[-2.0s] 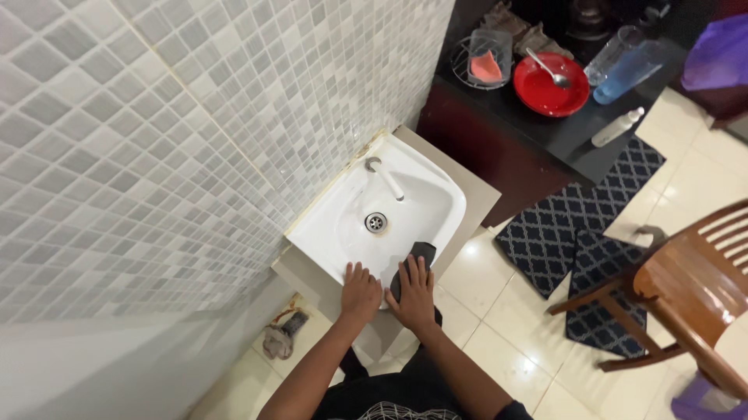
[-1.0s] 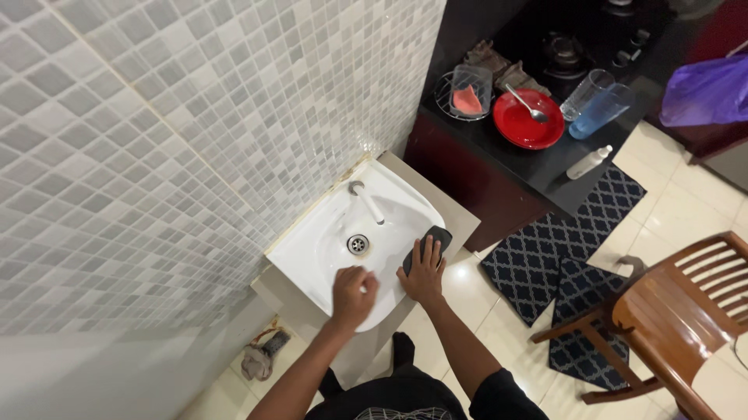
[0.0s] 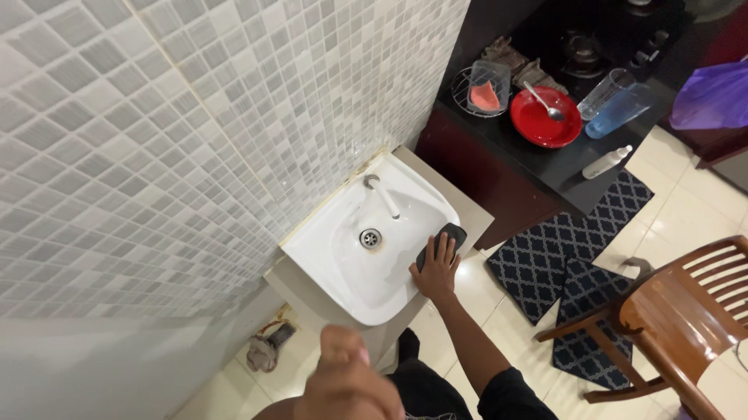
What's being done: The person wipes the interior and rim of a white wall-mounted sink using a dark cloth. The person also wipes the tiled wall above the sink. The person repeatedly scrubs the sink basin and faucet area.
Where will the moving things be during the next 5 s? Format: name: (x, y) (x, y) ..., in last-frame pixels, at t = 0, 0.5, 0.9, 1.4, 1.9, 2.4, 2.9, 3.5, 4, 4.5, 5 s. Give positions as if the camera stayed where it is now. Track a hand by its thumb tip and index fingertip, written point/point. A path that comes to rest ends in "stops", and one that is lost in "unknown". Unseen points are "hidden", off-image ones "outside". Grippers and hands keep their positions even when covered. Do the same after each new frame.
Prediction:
dark cloth: (443, 244) (381, 294) (353, 295) (399, 331) (363, 338) (304, 296) (378, 359) (369, 349) (413, 306) (456, 247) (465, 232)
left hand: (371, 381)/(374, 417) (336, 292)/(330, 273) (326, 297)/(328, 281) (327, 334)/(316, 304) (305, 339)/(306, 315) (280, 322)/(287, 304) (308, 342)/(310, 309) (333, 341)/(335, 320) (396, 307)/(394, 282) (408, 296)/(401, 273) (421, 280)/(405, 265)
right hand: (412, 267)/(433, 238) (356, 310)/(371, 289) (329, 305)/(353, 283) (371, 361)/(384, 335) (338, 365)/(352, 339) (285, 328)/(296, 299) (346, 381)/(367, 359) (338, 357)/(361, 340) (392, 320)/(410, 303) (442, 264)/(450, 244) (457, 252)/(463, 230)

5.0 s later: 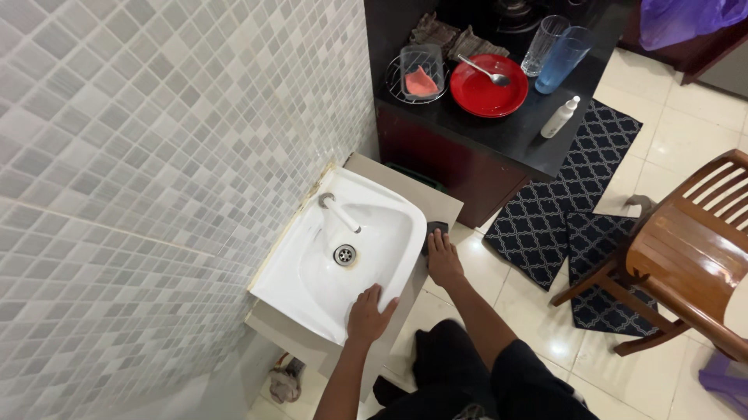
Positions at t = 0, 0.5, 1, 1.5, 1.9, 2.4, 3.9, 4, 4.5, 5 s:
dark cloth: (435, 233) (429, 200) (374, 163) (364, 153) (346, 158) (357, 164) (368, 177) (362, 176) (381, 180) (369, 179)
left hand: (396, 301)/(377, 287) (403, 238)/(378, 239) (399, 197)/(384, 203) (402, 197)/(390, 203) (402, 200)/(392, 205) (401, 206)/(396, 208) (372, 243)/(368, 250) stops
right hand: (431, 257)/(433, 232) (433, 228)/(429, 201) (387, 179)/(372, 163) (367, 153)/(366, 145) (361, 186)/(348, 173) (375, 193)/(358, 176) (361, 174)/(370, 165) (354, 173)/(362, 162) (378, 186)/(379, 166) (372, 198)/(366, 163)

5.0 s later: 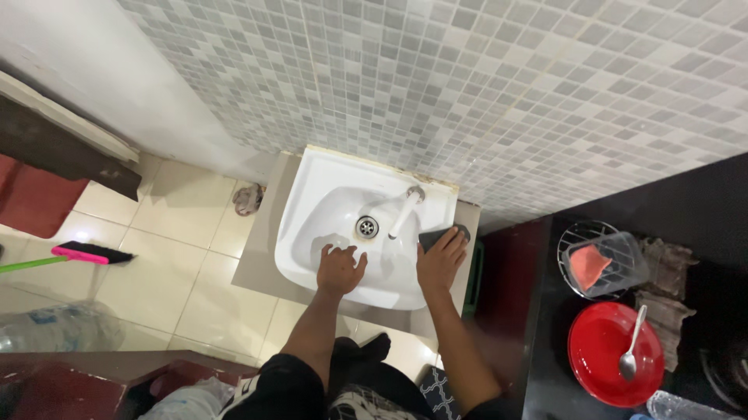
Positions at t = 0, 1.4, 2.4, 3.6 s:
dark cloth: (438, 239) (399, 230) (406, 237) (442, 219)
right hand: (419, 247)/(456, 231) (402, 216)/(418, 221) (420, 223)/(422, 230) (442, 223)/(459, 227)

